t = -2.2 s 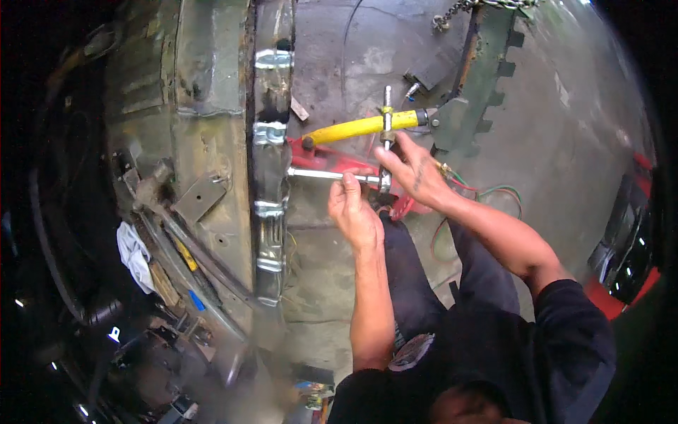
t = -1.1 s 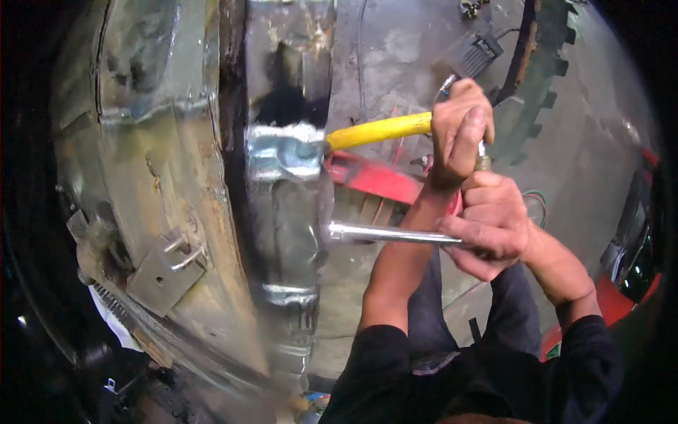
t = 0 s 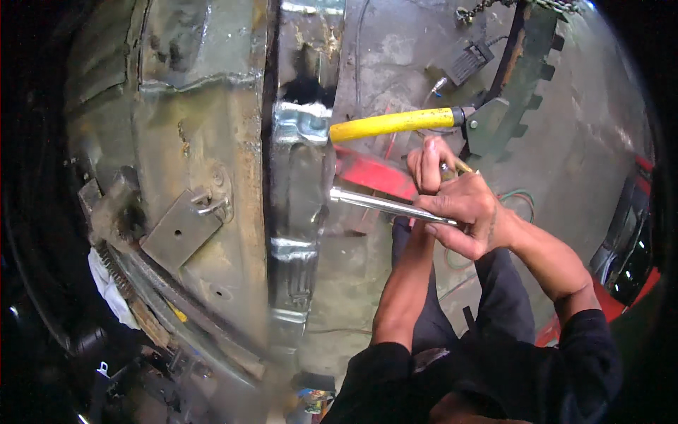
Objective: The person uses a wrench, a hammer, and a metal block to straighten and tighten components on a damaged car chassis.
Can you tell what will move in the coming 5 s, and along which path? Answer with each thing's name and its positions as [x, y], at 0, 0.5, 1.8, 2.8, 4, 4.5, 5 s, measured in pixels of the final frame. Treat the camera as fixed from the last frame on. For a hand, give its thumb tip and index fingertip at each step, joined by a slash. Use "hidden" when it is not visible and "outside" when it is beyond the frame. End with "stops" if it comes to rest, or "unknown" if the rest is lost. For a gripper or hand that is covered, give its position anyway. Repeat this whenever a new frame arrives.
chrome socket wrench with extension bar: [418, 212] [407, 200] [417, 205] [430, 230] [462, 234] [464, 246] [424, 334]
left hand: [443, 151]/[431, 146] [415, 173]/[419, 179] [419, 246]/[415, 257] [388, 328]/[418, 320] [441, 366]/[450, 370] [412, 320]/[437, 310] [458, 342]/[448, 324]
right hand: [443, 223]/[421, 210] [431, 236]/[413, 208] [413, 226]/[408, 208] [421, 197]/[434, 204] [416, 205]/[428, 227] [409, 196]/[407, 207] [438, 331]/[440, 317]

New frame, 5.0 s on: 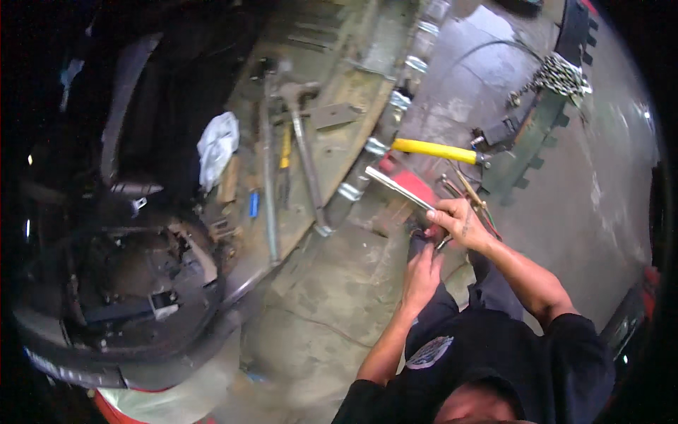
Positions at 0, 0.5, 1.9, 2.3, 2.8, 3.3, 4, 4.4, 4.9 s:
chrome socket wrench with extension bar: [422, 205] [253, 177] hidden hidden hidden [243, 185] stops
left hand: [440, 255]/[435, 241] [265, 209]/[259, 200] [400, 345]/[398, 340] [408, 350]/[406, 344] [413, 344]/[409, 336] [387, 321]/[385, 314] [394, 311]/[391, 305] [414, 313]/[411, 309] [418, 316]/[410, 312]
right hand: [429, 214]/[431, 223] [398, 220]/[397, 201] [471, 325]/[464, 326] [477, 318]/[473, 315] [497, 317]/[494, 313] [488, 311]/[486, 305] [497, 304]/[498, 296] [514, 281]/[512, 275] [514, 273]/[510, 265]

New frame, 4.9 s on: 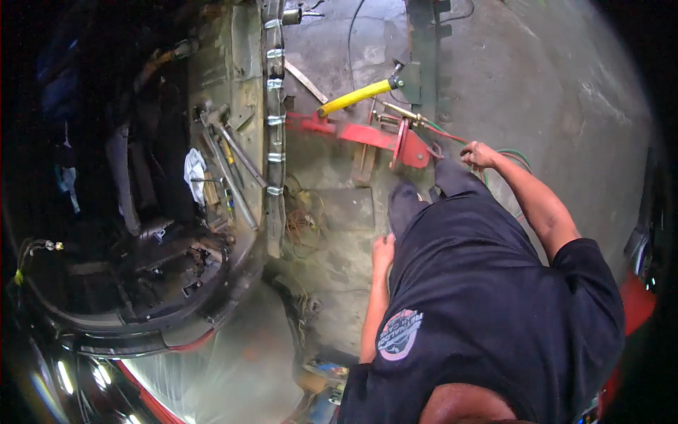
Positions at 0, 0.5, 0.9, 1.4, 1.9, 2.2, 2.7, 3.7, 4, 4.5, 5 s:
left hand: [393, 233]/[389, 233] [389, 233]/[388, 227] [380, 249]/[381, 250] [307, 119]/[294, 118] [280, 101]/[279, 99] [281, 103]/[279, 101] [280, 101]/[279, 98] stops
right hand: [467, 160]/[465, 156] [453, 203]/[454, 197] [443, 234]/[440, 234] [411, 124]/[409, 119] [405, 127]/[400, 120] stops

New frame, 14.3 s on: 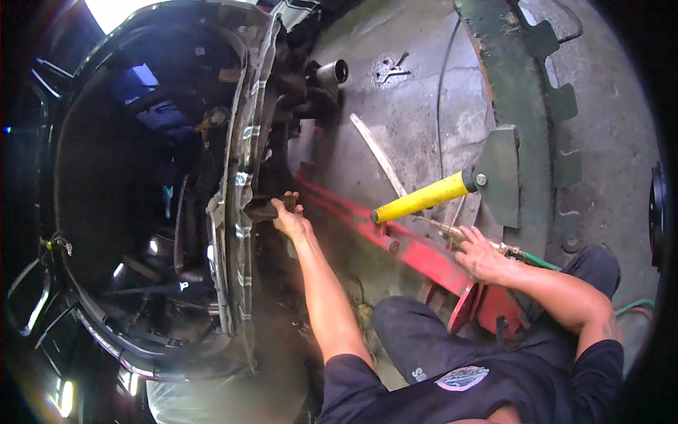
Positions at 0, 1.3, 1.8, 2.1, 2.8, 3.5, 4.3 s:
steel hammer with long metal handle: [219, 268] [219, 268] [219, 268] [219, 268] [216, 255] [204, 258] [356, 205]
left hand: [271, 198]/[276, 195] [275, 197]/[279, 193] [280, 194]/[283, 190] [281, 193]/[282, 189] [214, 262]/[212, 262] [207, 267]/[217, 269] [374, 213]/[369, 212]
right hand: [469, 267]/[464, 259] [472, 263]/[467, 257] [476, 258]/[467, 251] stops

